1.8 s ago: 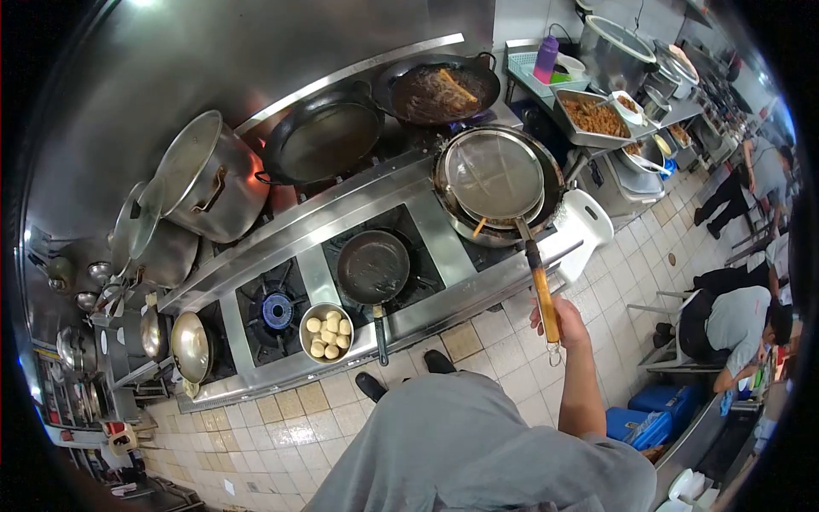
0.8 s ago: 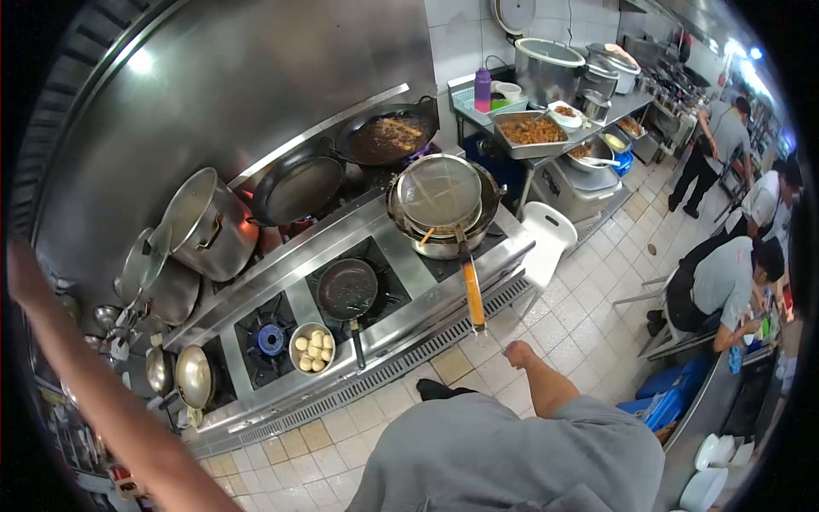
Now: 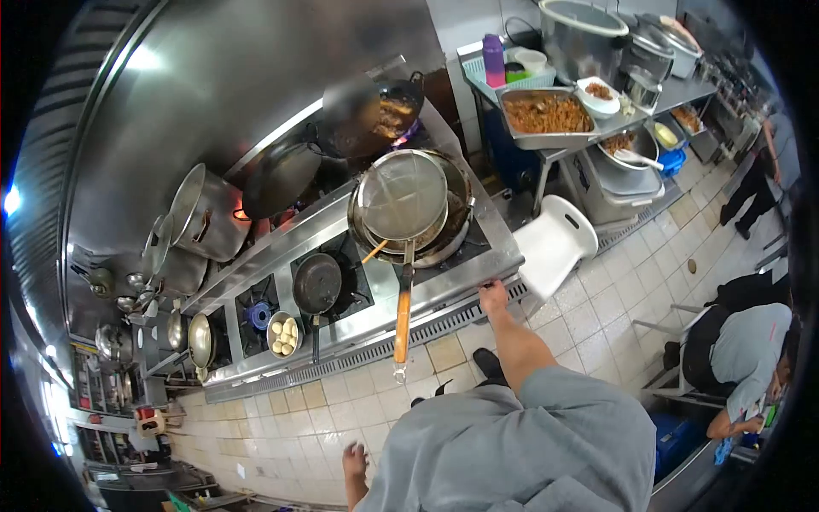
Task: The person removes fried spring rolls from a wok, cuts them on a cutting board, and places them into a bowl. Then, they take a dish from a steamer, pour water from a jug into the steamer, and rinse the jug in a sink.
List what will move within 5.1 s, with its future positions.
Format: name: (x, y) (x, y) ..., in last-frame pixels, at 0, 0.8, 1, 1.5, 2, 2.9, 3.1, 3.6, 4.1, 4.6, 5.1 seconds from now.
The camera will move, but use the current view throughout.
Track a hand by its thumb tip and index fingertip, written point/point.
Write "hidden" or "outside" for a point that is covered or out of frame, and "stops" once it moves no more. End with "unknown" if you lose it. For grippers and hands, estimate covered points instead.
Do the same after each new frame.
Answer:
mesh strainer with wooden handle: (403, 200) (403, 200) (403, 200) (403, 200) (393, 153) (389, 59) (397, 71) (375, 125) (364, 125) (388, 184) (396, 212)
fried spring rolls: (392, 118) (392, 118) (392, 118) (392, 118) (392, 118) (392, 118) (392, 118) (359, 132) (364, 122) (388, 168) (395, 191)
left hand: (362, 448)/(355, 444) (373, 466)/(364, 458) (371, 436)/(361, 433) (360, 431)/(357, 429) (352, 436)/(352, 435) (372, 442)/(369, 439) (391, 440)/(386, 437) (400, 454)/(402, 456) (391, 437)/(389, 438) (411, 486)/(413, 484) (400, 504)/(401, 502)
right hand: (478, 289)/(489, 281) (486, 286)/(494, 285) (485, 286)/(493, 284) (442, 315)/(428, 320) (454, 306)/(455, 268) (439, 104)/(436, 98) (448, 89)/(447, 91) (424, 131)/(422, 140) (416, 151)/(410, 157) (453, 271)/(444, 270) (458, 301)/(448, 306)

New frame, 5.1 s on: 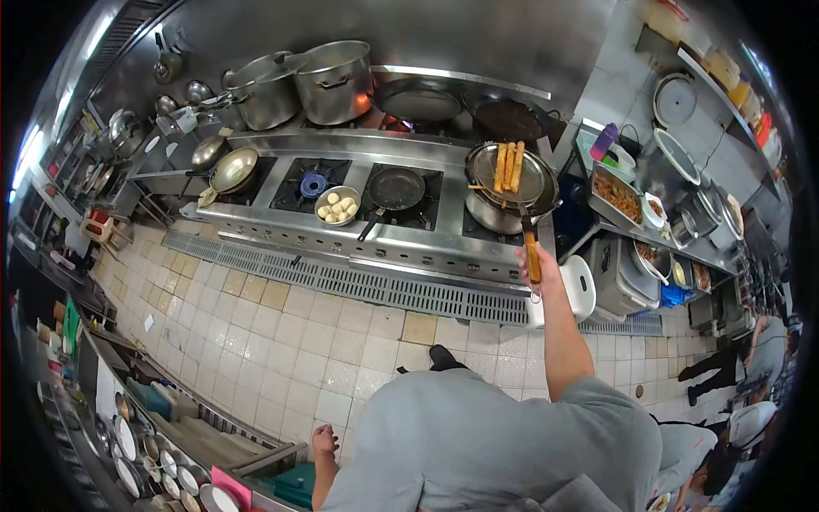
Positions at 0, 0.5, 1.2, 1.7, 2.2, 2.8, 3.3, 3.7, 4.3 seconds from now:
mesh strainer with wooden handle: (509, 177) (509, 176) (512, 177) (445, 149) (203, 239) (136, 254) (138, 222) (98, 245) (65, 300)
fried spring rolls: (509, 166) (509, 167) (505, 168) (413, 149) (185, 241) (122, 255) (118, 226) (85, 247) (56, 299)
left hand: (330, 425)/(329, 425) (348, 449)/(350, 453) (337, 444)/(338, 445) (316, 447)/(321, 450) (249, 419)/(251, 423) (265, 441)/(262, 439) (115, 340)/(117, 344) (92, 332)/(94, 333) (62, 339)/(62, 341)
right hand: (539, 243)/(526, 246) (539, 241)/(525, 246) (526, 246)/(520, 246) (481, 273)/(488, 259) (252, 259)/(248, 261) (146, 255)/(146, 258) (133, 240)/(134, 240) (99, 247)/(100, 248) (64, 285)/(66, 286)

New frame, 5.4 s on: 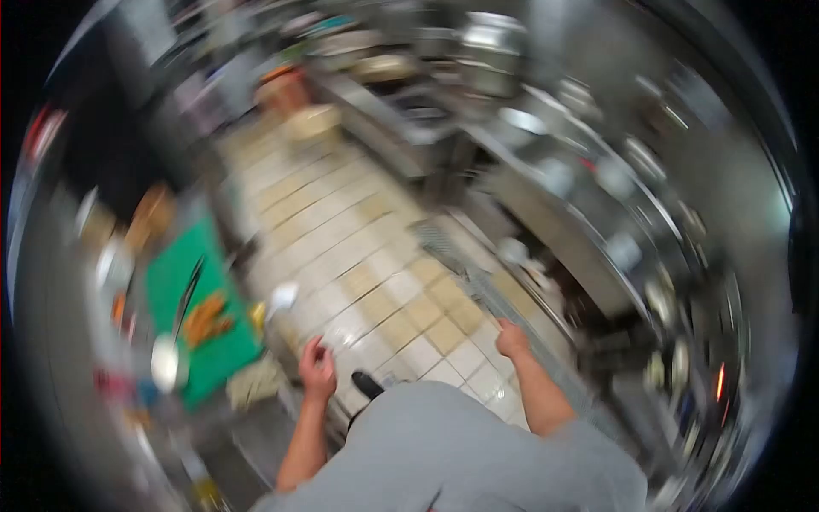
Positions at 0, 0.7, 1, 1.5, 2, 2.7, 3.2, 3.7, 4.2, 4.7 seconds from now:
mesh strainer with wooden handle: (445, 250) outside outside outside hidden (747, 426) (745, 422) hidden (736, 455) (741, 448)
left hand: (327, 352)/(321, 337) (510, 395)/(504, 391) (567, 396)/(562, 393) (647, 434)/(644, 432) (673, 454)/(670, 452) (706, 448)/(705, 447) (718, 464)/(719, 461) (725, 469)/(726, 465) (718, 482)/(717, 479) (719, 479)/(719, 474)
right hand: (505, 334)/(505, 326) outside outside outside (691, 509)/(692, 508) (734, 443)/(734, 443) (733, 438)/(731, 439) (737, 455)/(737, 453) (714, 485)/(714, 482) (678, 486)/(677, 486)

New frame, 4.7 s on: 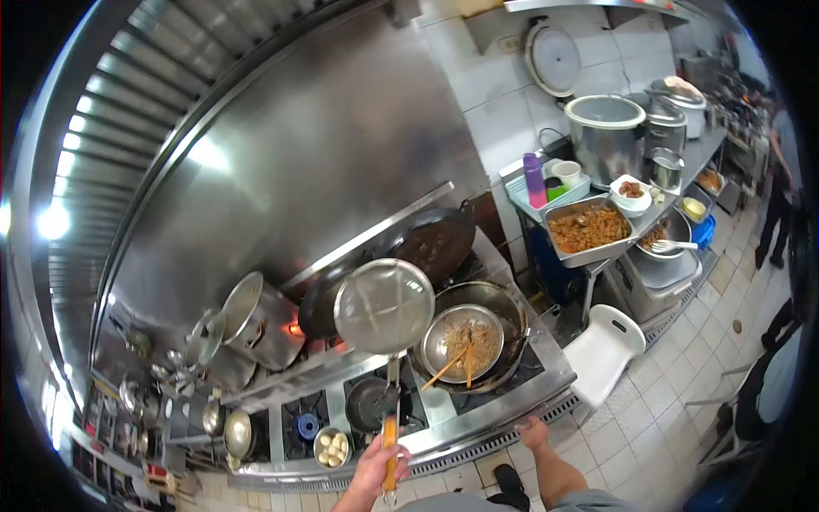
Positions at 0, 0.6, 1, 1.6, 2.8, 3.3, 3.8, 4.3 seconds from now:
mesh strainer with wooden handle: (384, 308) (407, 328) (415, 329) (416, 319) (409, 309) (302, 283) (299, 299) (431, 326)
small steel bowl: (333, 448) (333, 448) (333, 448) (333, 448) (333, 448) (333, 448) (333, 448) (310, 427)
batch of pale round food balls: (333, 449) (333, 449) (333, 449) (333, 449) (333, 449) (333, 449) (333, 449) (310, 429)
left hand: (396, 448)/(401, 432) (403, 449)/(407, 436) (403, 444)/(408, 430) (402, 438)/(408, 425) (423, 470)/(430, 448) outside (334, 479)/(342, 477) (300, 442)/(303, 440)
right hand: (518, 427)/(530, 416) (538, 408)/(550, 401) (539, 409)/(549, 403) (538, 408)/(547, 403) (523, 445)/(519, 411) (384, 398)/(382, 372) (377, 399)/(378, 390) (512, 446)/(507, 434)

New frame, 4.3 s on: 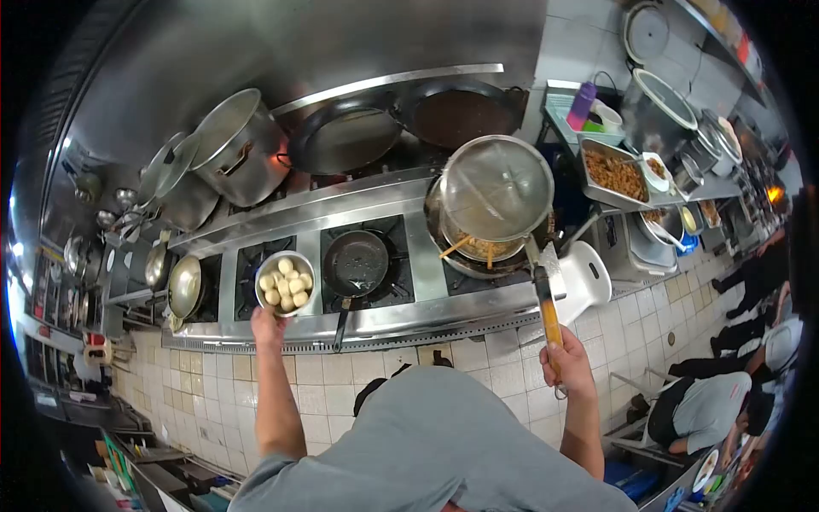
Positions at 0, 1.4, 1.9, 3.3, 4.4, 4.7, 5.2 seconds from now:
mesh strainer with wooden handle: (498, 191) (486, 206) (486, 207) (349, 141) stops
small steel bowl: (284, 283) (488, 156) (446, 129) (214, 317) (192, 346) (203, 372) (216, 375)
batch of pale round food balls: (284, 285) (492, 195) (493, 201) (346, 139) stops
left hand: (272, 302)/(274, 299) (470, 165)/(469, 154) (419, 144)/(416, 138) (225, 340)/(221, 338) (196, 370)/(199, 364) (204, 397)/(209, 391) (217, 404)/(221, 395)
right hand: (552, 346)/(546, 331) (539, 339)/(535, 333) (550, 353)/(544, 339) (355, 220)/(356, 224) (441, 411)/(448, 399) (437, 352)/(448, 342) (414, 331)/(427, 326)

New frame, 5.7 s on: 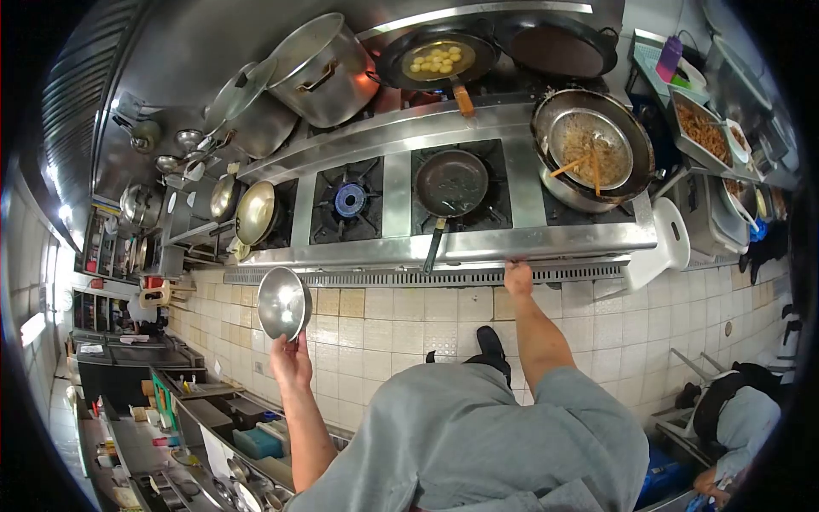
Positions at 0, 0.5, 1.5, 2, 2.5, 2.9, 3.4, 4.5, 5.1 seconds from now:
small steel bowl: (284, 303) (286, 313) (266, 379) (205, 443) (191, 460) (193, 476) (192, 479) (173, 460) (173, 460)
left hand: (282, 334)/(287, 328) (285, 344)/(289, 338) (282, 392)/(284, 385) (236, 438)/(236, 438) (218, 466)/(218, 465) (213, 480)/(214, 480) (198, 473)/(204, 475) (167, 394)/(169, 396) (165, 382)/(164, 388)
right hand: (508, 262)/(514, 261) (508, 260)/(515, 261) (481, 341)/(490, 350) (388, 344)/(394, 343) (327, 307)/(330, 303) (205, 358)/(209, 357) (221, 321)/(223, 321) (150, 383)/(151, 383) (151, 380)/(151, 383)

